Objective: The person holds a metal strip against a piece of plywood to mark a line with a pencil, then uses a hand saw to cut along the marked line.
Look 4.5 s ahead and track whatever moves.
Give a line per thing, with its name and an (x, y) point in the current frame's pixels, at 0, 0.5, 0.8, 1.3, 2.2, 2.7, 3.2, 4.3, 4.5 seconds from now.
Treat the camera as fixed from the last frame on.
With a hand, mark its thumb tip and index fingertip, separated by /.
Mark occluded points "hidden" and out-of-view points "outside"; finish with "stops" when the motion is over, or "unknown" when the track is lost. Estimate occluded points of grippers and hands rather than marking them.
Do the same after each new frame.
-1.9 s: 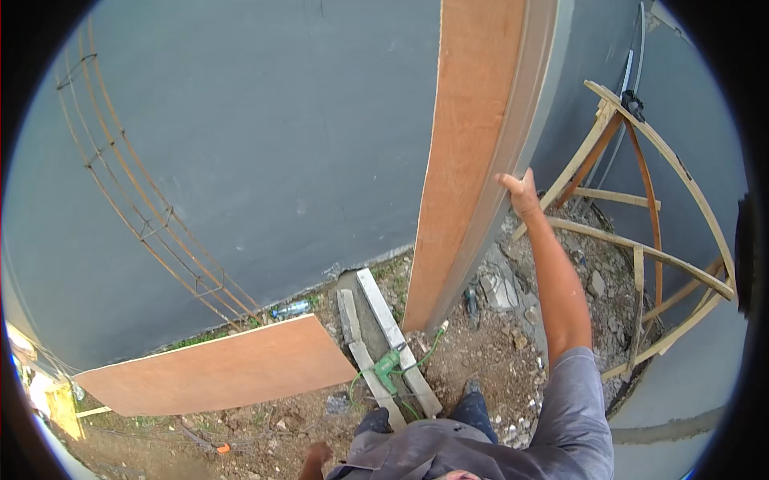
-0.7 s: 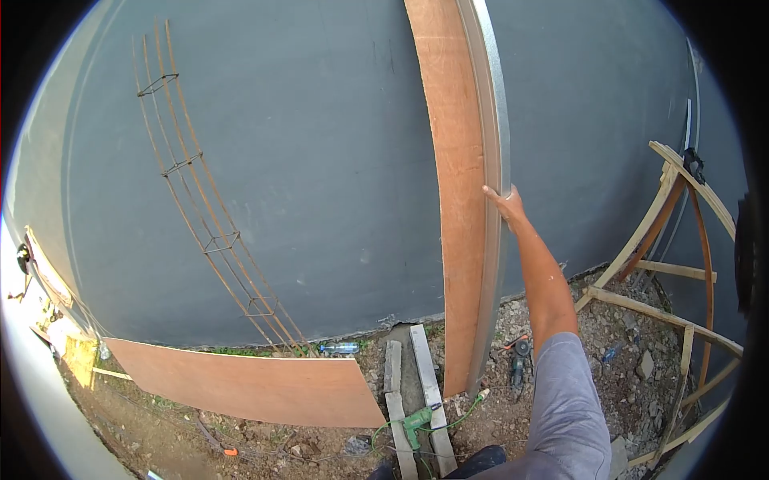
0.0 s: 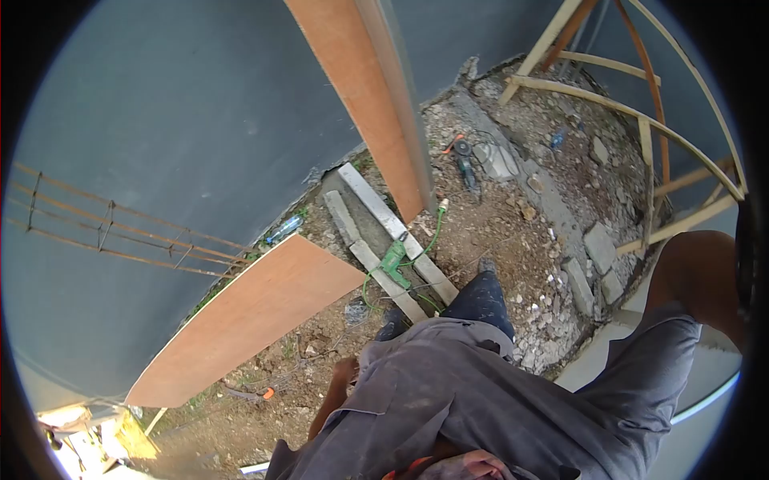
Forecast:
long silver metal strip: (709, 400) (709, 400) (709, 400) (709, 400) (680, 431) (681, 446) hidden hidden hidden
left hand: (351, 357)/(353, 359) (329, 284)/(332, 286) (361, 317)/(360, 321) (390, 287)/(388, 291) (338, 350)/(336, 355) unknown

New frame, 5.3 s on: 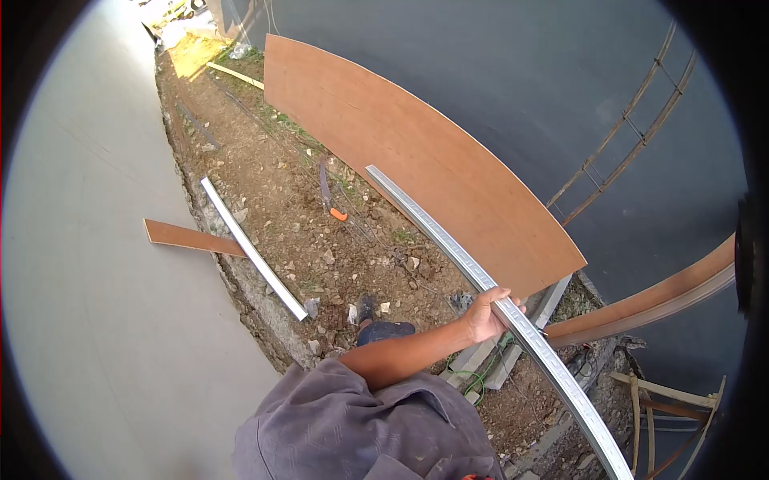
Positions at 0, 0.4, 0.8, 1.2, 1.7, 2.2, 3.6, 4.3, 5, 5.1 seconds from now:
long silver metal strip: (541, 350) (561, 422) (476, 379) (473, 281) (418, 221) (416, 219) (373, 176) (398, 168) (397, 140) (399, 141)
turquoise pencil: hidden hidden hidden (568, 420) (566, 374) (447, 243) (404, 207) (407, 177) hidden hidden
left hand: (510, 290)/(509, 292) (498, 285)/(500, 294) (436, 288)/(436, 293) (391, 178)/(396, 191) (323, 125)/(335, 133) (350, 143)/(357, 154) (320, 117)/(324, 124) (340, 108)/(343, 110) (355, 105)/(344, 110) (354, 106)/(344, 111)

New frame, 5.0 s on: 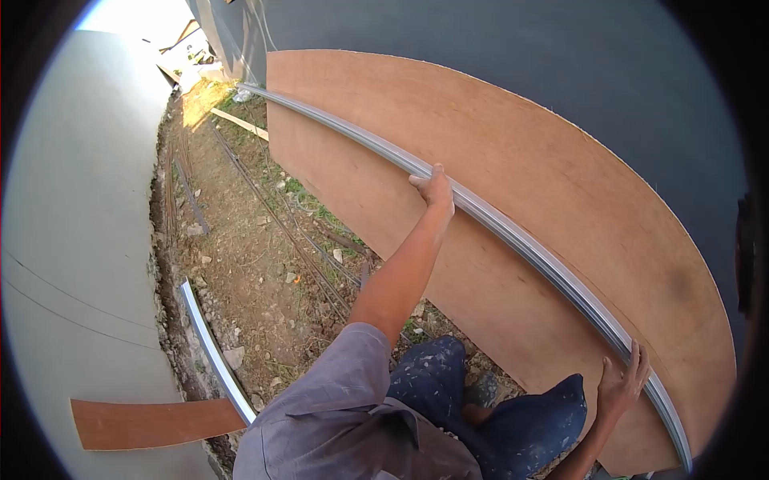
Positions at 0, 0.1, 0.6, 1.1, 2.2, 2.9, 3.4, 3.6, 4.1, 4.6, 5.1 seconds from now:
long silver metal strip: (535, 252) (534, 253) (536, 283) (548, 277) (611, 339) (608, 343) (602, 330) (568, 295) (558, 282) stops
left hand: (438, 166)/(412, 178) (437, 169)/(413, 179) (438, 184)/(414, 197) (456, 185)/(425, 196) (456, 181)/(435, 194) (452, 183)/(431, 194) (457, 183)/(438, 193) (450, 183)/(426, 193) (456, 186)/(427, 193) (455, 186)/(422, 195) (457, 183)/(427, 191)
right hand: (614, 361)/(634, 343) (611, 362)/(629, 337) (609, 375)/(622, 350) (620, 376)/(633, 350) (661, 388)/(654, 396) (653, 388)/(651, 396) (654, 383)/(651, 392) (655, 379)/(647, 383) stops

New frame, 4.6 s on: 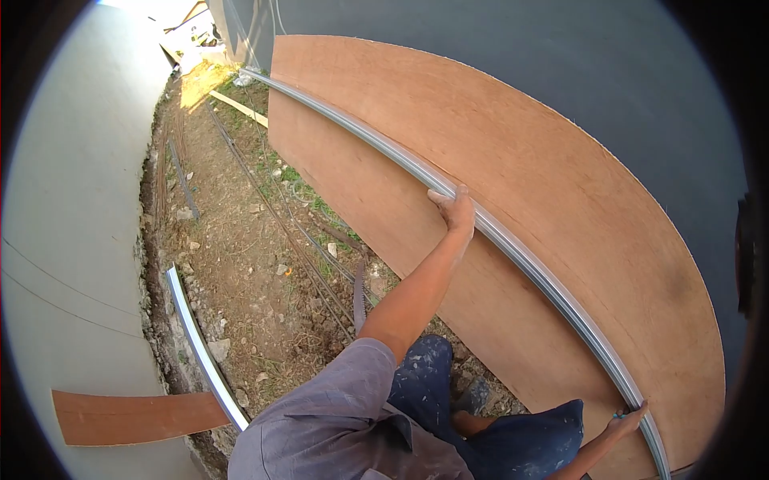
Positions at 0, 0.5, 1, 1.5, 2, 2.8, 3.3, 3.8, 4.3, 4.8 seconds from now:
long silver metal strip: (556, 294) (560, 291) (575, 307) (588, 319) (611, 351) (537, 260) (537, 260) (536, 264) stops
turquoise pencil: (619, 416) (617, 414) (616, 411) (615, 411) (613, 413) (604, 428) hidden hidden hidden hidden
left hand: (463, 187)/(428, 194) (465, 184)/(432, 189) (460, 180)/(436, 189) (466, 180)/(439, 188) (556, 289)/(509, 243) (563, 298)/(506, 241) (562, 296)/(507, 240) (558, 296)/(502, 240) (428, 160)/(409, 168) (428, 163)/(413, 169)
right hand: (647, 400)/(639, 401) (647, 395)/(637, 398) (649, 392)/(640, 395) (646, 392)/(642, 399) (646, 394)/(640, 401) (626, 412)/(628, 411) (578, 427)/(592, 422) (602, 355)/(610, 326) stops

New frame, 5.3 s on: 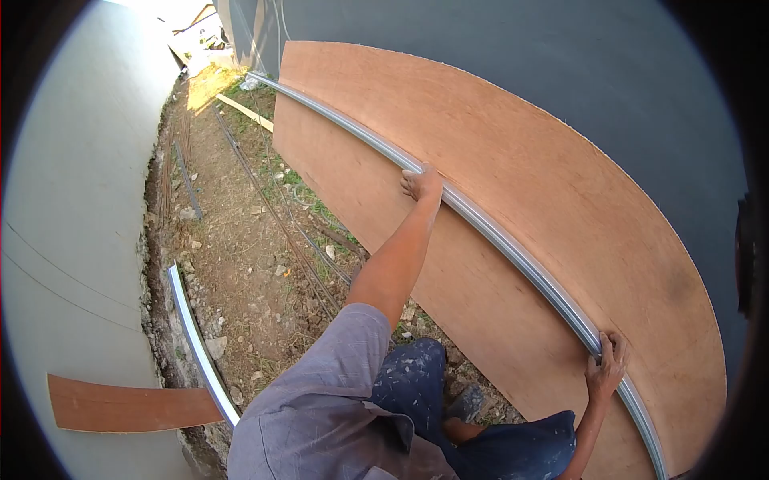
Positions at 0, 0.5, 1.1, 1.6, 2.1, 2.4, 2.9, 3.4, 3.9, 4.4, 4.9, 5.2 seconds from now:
long silver metal strip: (531, 269) (543, 280) (571, 304) (592, 331) (590, 330) (583, 330) (565, 332) (573, 307) (541, 272) (525, 251) (514, 241) (502, 235)
turquoise pencil: hidden hidden hidden hidden (637, 474) hidden hidden (655, 431) hidden hidden hidden hidden
left hand: (428, 165)/(404, 174) (558, 293)/(525, 232) (565, 308)/(530, 243) (563, 302)/(527, 240) (562, 300)/(528, 240) (554, 292)/(526, 239) (546, 286)/(525, 239) (561, 298)/(530, 242) (567, 306)/(523, 243) (567, 307)/(527, 245) (555, 295)/(544, 272) (553, 300)/(548, 275)
right hand: (600, 359)/(605, 336) (598, 356)/(605, 334) (593, 353)/(607, 336) (605, 379)/(623, 366) (629, 479)/(636, 474) unknown

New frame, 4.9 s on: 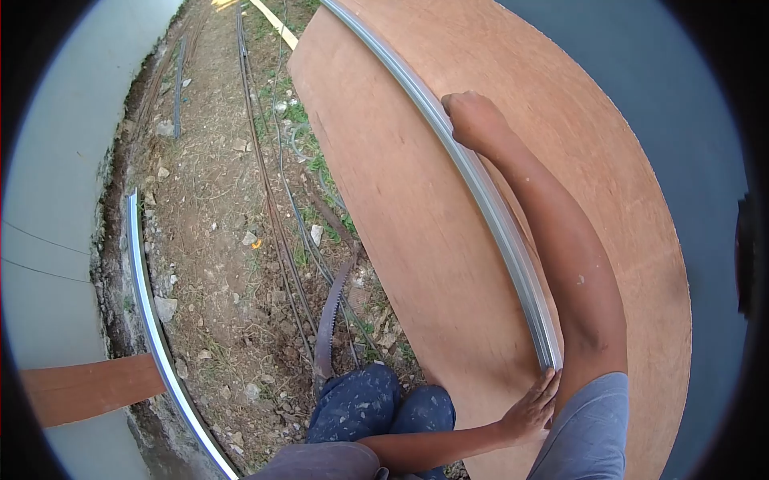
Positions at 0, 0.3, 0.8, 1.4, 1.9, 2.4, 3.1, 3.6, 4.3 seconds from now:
long silver metal strip: (543, 342) (532, 323) (541, 341) (546, 364) (544, 323) (554, 411) outside outside hidden
turquoise pencil: hidden hidden hidden (575, 355) (589, 396) (597, 430) outside outside hidden
left hand: (554, 420)/(556, 391) (549, 421)/(557, 396) (556, 423)/(566, 386) (553, 433)/(567, 386) (551, 426)/(559, 395) (552, 442)/(564, 386) (482, 415)/(501, 413) (430, 454)/(449, 446) unknown
right hand: (466, 120)/(455, 117) (428, 81)/(424, 83) (442, 127)/(444, 133) (569, 383)/(574, 371) (529, 278)/(525, 277) (572, 449)/(579, 436) outside outside unknown

